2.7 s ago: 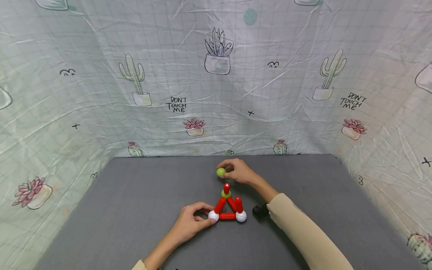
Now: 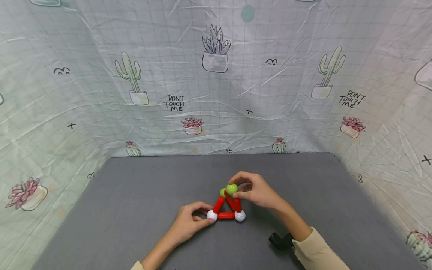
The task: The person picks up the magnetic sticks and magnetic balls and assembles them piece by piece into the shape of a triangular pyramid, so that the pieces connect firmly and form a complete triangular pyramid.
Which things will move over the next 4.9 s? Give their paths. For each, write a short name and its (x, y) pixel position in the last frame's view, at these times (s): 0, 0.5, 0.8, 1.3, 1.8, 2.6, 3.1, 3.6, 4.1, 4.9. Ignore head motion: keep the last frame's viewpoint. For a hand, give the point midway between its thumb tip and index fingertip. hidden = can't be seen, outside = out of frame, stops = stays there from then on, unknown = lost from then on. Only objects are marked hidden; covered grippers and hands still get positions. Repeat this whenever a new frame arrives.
green magnetic ball: (232, 189) (233, 191) (233, 191) (233, 192) (230, 193) (226, 195) stops
right hand: (230, 191) (231, 193) (231, 193) (230, 194) (227, 196) (222, 198) (220, 199) (222, 200) (225, 197) (240, 180)

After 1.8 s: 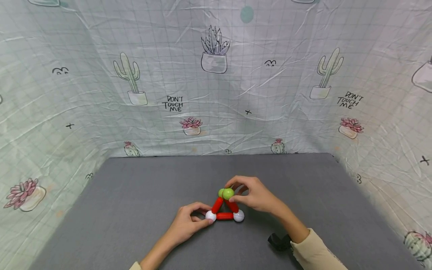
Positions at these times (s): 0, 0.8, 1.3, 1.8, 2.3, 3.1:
right hand: (225, 196) (220, 199) (219, 199) (220, 200) (223, 198) (238, 181)

